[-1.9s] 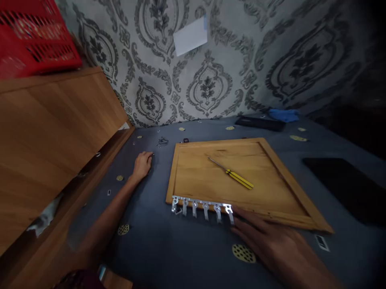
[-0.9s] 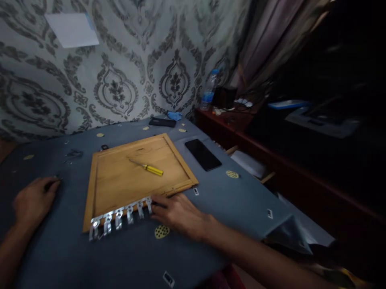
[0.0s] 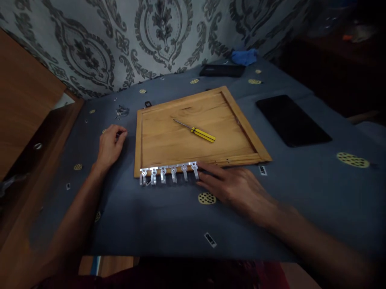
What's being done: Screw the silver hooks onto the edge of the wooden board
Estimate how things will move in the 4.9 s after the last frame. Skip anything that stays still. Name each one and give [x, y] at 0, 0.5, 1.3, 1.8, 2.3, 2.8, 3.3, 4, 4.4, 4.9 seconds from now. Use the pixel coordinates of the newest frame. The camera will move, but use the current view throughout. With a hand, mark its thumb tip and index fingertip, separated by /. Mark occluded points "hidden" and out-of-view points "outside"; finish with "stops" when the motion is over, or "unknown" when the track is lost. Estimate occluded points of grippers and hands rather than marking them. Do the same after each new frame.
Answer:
left hand: [126, 132]/[126, 134] [151, 139]/[149, 141] [195, 158]/[192, 163] [195, 159]/[192, 163] [194, 160]/[193, 164] [197, 161]/[194, 164] [200, 176]/[195, 161] [200, 183]/[194, 167] [198, 180]/[193, 166] [198, 180]/[193, 167]
right hand: [200, 177]/[198, 178] [200, 179]/[198, 178] [203, 178]/[201, 180] [203, 179]/[200, 180] [203, 178]/[201, 178] [202, 179]/[201, 179] [204, 178]/[201, 179] [204, 178]/[201, 179] [205, 178]/[198, 177] [208, 177]/[196, 175]

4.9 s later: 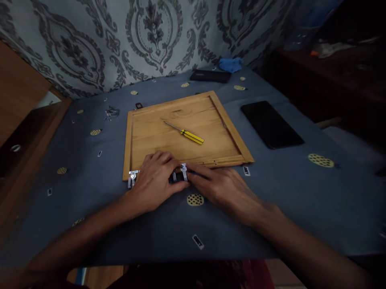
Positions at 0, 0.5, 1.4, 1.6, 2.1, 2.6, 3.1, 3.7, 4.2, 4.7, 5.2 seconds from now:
yellow and black screwdriver: [185, 133] [185, 133] [199, 112] [188, 124] [199, 121] [190, 138] [190, 137] [189, 141] [186, 141] [194, 135] [189, 139]
right hand: [196, 179]/[185, 176] [202, 134]/[197, 122] [191, 95]/[201, 98] [180, 112]/[189, 115] [198, 114]/[201, 124] [186, 132]/[193, 138] [185, 132]/[193, 139] [174, 148]/[180, 133] [175, 144]/[178, 135] [185, 135]/[197, 136] [178, 141]/[188, 141]

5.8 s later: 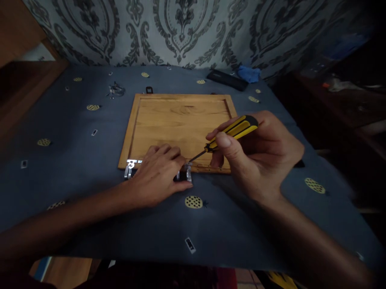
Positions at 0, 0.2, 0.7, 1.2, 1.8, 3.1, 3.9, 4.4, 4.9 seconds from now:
yellow and black screwdriver: [224, 136] [221, 137] [218, 138] [218, 139] [225, 138] [221, 139] [201, 145] [206, 147] [206, 147]
right hand: [213, 134]/[223, 137] [210, 135]/[221, 140] [208, 137]/[212, 136] [209, 134]/[220, 142] [216, 129]/[236, 138] [210, 137]/[216, 134] [192, 146]/[187, 140] [190, 163]/[185, 162] [190, 163]/[182, 163]

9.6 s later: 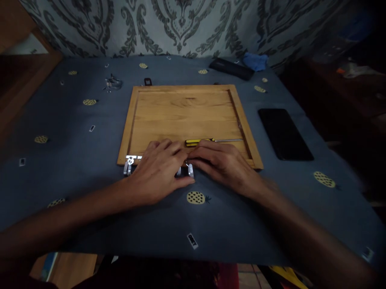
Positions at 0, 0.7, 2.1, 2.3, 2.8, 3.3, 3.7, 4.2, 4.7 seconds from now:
yellow and black screwdriver: [209, 140] [209, 140] [209, 140] [204, 141] [236, 117] [234, 127] [232, 129] [230, 131] [225, 138]
right hand: [190, 160]/[184, 160] [190, 161]/[183, 159] [193, 159]/[187, 155] [206, 142]/[200, 133] [223, 128]/[225, 120] [219, 140]/[234, 136] [217, 141]/[232, 139] [213, 145]/[228, 140] [207, 156]/[217, 143]

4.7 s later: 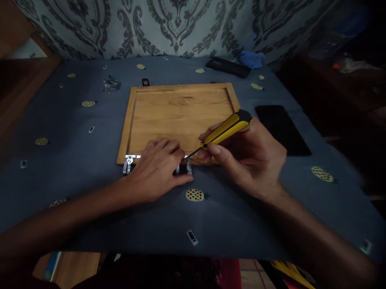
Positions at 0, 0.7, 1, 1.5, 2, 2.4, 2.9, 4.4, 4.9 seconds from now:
yellow and black screwdriver: [220, 134] [222, 133] [221, 133] [211, 129] [227, 118] [217, 128] [214, 128] [220, 131] [215, 134]
right hand: [203, 152]/[213, 139] [205, 147]/[213, 131] [205, 147]/[207, 132] [197, 145]/[195, 125] [204, 126]/[220, 127] [198, 138]/[210, 136] [205, 136]/[195, 122] [197, 141]/[209, 138] [198, 145]/[199, 135]

